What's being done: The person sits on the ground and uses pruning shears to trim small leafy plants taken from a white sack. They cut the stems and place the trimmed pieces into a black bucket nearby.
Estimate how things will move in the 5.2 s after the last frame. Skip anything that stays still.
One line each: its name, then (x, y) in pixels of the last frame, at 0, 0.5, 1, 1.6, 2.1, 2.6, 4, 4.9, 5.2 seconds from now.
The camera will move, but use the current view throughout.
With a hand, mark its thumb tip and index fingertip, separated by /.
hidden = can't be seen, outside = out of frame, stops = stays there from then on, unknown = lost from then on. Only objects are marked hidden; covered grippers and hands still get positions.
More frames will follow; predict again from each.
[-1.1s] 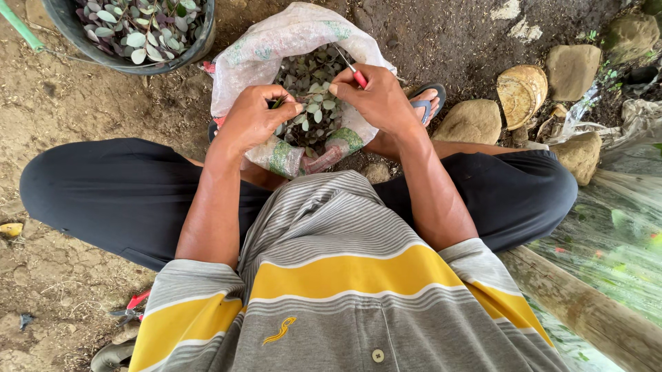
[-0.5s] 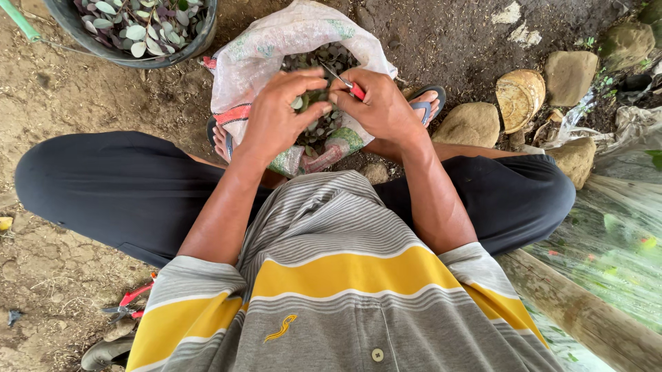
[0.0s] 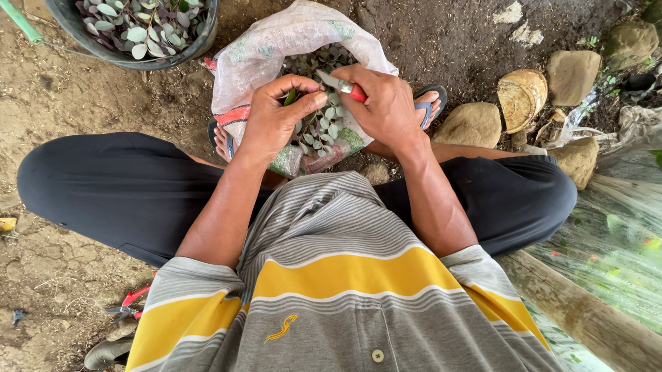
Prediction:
red-handled cutting knife: (348, 89) (342, 98) (379, 73) (365, 85) (344, 98) (342, 100) (367, 82) (346, 97) (345, 99)
left hand: (321, 99)/(319, 92) (324, 103)/(324, 95) (320, 107)/(321, 102) (332, 109)/(328, 100) (325, 100)/(327, 96) (324, 103)/(329, 100) (342, 113)/(330, 100) (323, 100)/(328, 92) (324, 104)/(330, 96)
right hand: (343, 92)/(339, 75) (342, 102)/(334, 81) (358, 75)/(355, 62) (336, 94)/(335, 90) (344, 103)/(335, 80) (338, 105)/(331, 82) (348, 99)/(352, 103) (340, 102)/(334, 81) (337, 104)/(333, 84)

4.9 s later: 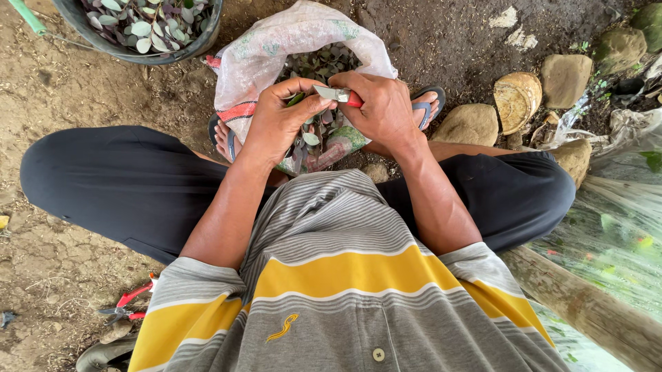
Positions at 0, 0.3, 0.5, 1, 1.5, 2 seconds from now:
red-handled cutting knife: (345, 96) (345, 98) (348, 100) (373, 87) (375, 82) (342, 97)
left hand: (324, 98)/(328, 91) (324, 102)/(330, 95) (326, 104)/(331, 101) (330, 106)/(333, 106) (328, 99)/(327, 94) (322, 97)/(326, 96)
right hand: (340, 102)/(335, 80) (336, 103)/(334, 83) (339, 95)/(335, 76) (342, 103)/(336, 99) (346, 85)/(343, 74) (337, 102)/(332, 81)

